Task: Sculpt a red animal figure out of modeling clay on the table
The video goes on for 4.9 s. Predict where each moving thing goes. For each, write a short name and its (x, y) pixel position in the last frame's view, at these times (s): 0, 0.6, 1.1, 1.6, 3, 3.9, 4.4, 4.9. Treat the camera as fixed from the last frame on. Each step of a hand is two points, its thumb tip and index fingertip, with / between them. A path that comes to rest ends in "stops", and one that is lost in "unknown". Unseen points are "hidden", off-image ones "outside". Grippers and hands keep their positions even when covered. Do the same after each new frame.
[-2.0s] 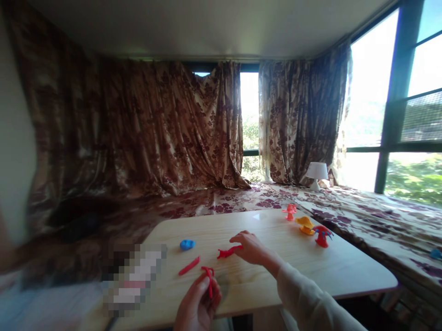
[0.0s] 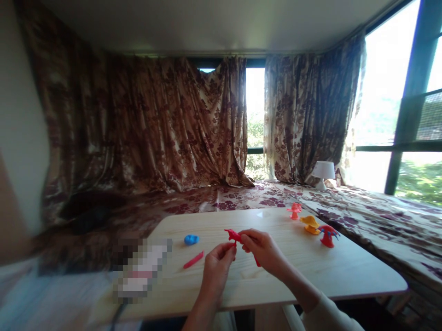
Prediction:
thin red clay roll: (234, 246) (234, 245) hidden hidden (234, 246) (237, 237) (230, 244) (231, 249)
left hand: (237, 246)/(236, 245) (237, 245)/(237, 243) (237, 245)/(237, 241) (235, 242)/(236, 239) (234, 251)/(233, 248) (222, 261)/(224, 257) (230, 250)/(230, 248) (230, 251)/(233, 253)
right hand: (241, 236)/(235, 241) (238, 236)/(232, 238) (237, 237)/(232, 239) (236, 238)/(230, 239) (238, 237)/(233, 240) (240, 230)/(236, 230) (235, 234)/(230, 236) (234, 250)/(237, 254)

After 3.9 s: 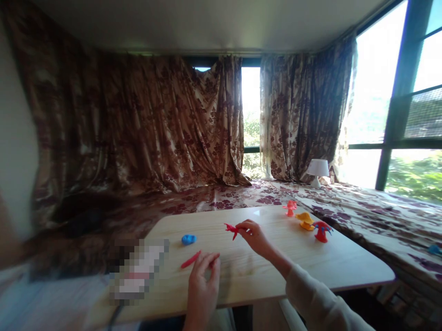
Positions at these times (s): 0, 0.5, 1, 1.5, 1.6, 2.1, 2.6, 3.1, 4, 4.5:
long red clay animal body: (237, 230) (233, 238) (237, 241) (242, 241) (246, 236) (249, 239) (240, 239) (236, 240) (234, 236) (232, 236)
thin red clay roll: (235, 235) (227, 243) (228, 248) (232, 250) (227, 249) hidden hidden hidden hidden hidden
left hand: (220, 259)/(222, 255) (228, 248)/(227, 246) (228, 249)/(231, 251) (229, 253)/(232, 256) (221, 251)/(225, 253) (210, 259)/(215, 262) (232, 246)/(235, 253) (234, 248)/(232, 244) (228, 249)/(229, 244) (226, 249)/(228, 245)
right hand: (237, 228)/(234, 229) (233, 232)/(228, 235) (231, 248)/(234, 252) (237, 245)/(244, 250) (240, 241)/(248, 247) (244, 245)/(246, 248) (239, 250)/(235, 252) (233, 249)/(228, 245) (233, 241)/(226, 238) (232, 241)/(227, 236)

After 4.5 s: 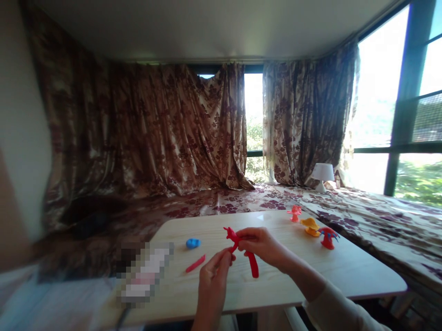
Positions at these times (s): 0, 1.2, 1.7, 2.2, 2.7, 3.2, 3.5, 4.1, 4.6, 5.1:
long red clay animal body: (237, 240) (237, 247) (239, 231) (232, 235) (228, 243) (240, 241) stops
left hand: (231, 253)/(233, 249) (232, 254)/(232, 247) (226, 254)/(224, 248) (221, 256)/(218, 252) (223, 245)/(223, 245) (219, 243)/(215, 237) (239, 238)/(240, 240) (232, 237)/(234, 242) stops
right hand: (237, 245)/(231, 240) (237, 253)/(229, 252) (242, 234)/(237, 231) (232, 235)/(230, 235) (234, 251)/(230, 244) (242, 243)/(235, 242) (241, 241)/(237, 239) (245, 240)/(238, 241) (250, 246)/(243, 238) (250, 246)/(244, 241)

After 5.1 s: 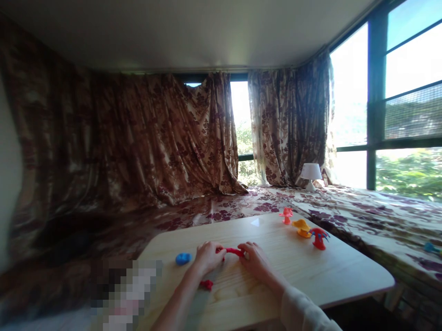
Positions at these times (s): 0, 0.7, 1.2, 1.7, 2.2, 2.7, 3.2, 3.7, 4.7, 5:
small red clay lump: (207, 285) (207, 285) (207, 285) (215, 275) (217, 268) (219, 267) (219, 270) (226, 270) (220, 270) (217, 266)
left hand: (224, 250)/(225, 256) (222, 243)/(221, 257) (198, 256)/(202, 256) (216, 276)/(219, 278) (216, 269)/(218, 265) (218, 268)/(220, 265) (220, 269)/(222, 267) (219, 267)/(221, 271) (217, 268)/(219, 273) (212, 266)/(215, 269)
right hand: (244, 256)/(237, 251) (242, 256)/(237, 251) (244, 249)/(239, 250) (235, 268)/(225, 258) (227, 266)/(219, 256) (223, 265)/(222, 265) (224, 269)/(221, 269) (225, 272)/(219, 272) (224, 268)/(221, 274) (236, 251)/(235, 252)

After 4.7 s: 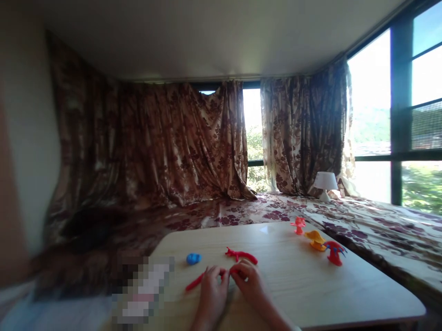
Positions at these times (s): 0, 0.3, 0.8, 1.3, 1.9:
small red clay lump: (231, 272) (229, 267) (243, 264) (238, 266) (239, 266)
left hand: (227, 270)/(229, 276) (222, 268)/(225, 272) (194, 270)/(197, 267) (208, 262)/(209, 260) (239, 264)/(244, 265)
right hand: (233, 271)/(231, 277) (246, 255)/(244, 257) (242, 261)/(241, 261) stops

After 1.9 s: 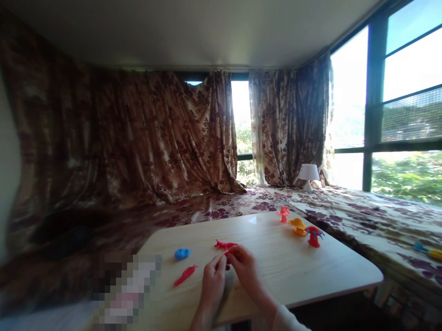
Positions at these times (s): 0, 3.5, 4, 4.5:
right hand: (227, 253)/(226, 254) (199, 272)/(197, 251) (229, 254)/(221, 247) (221, 270)/(216, 269)

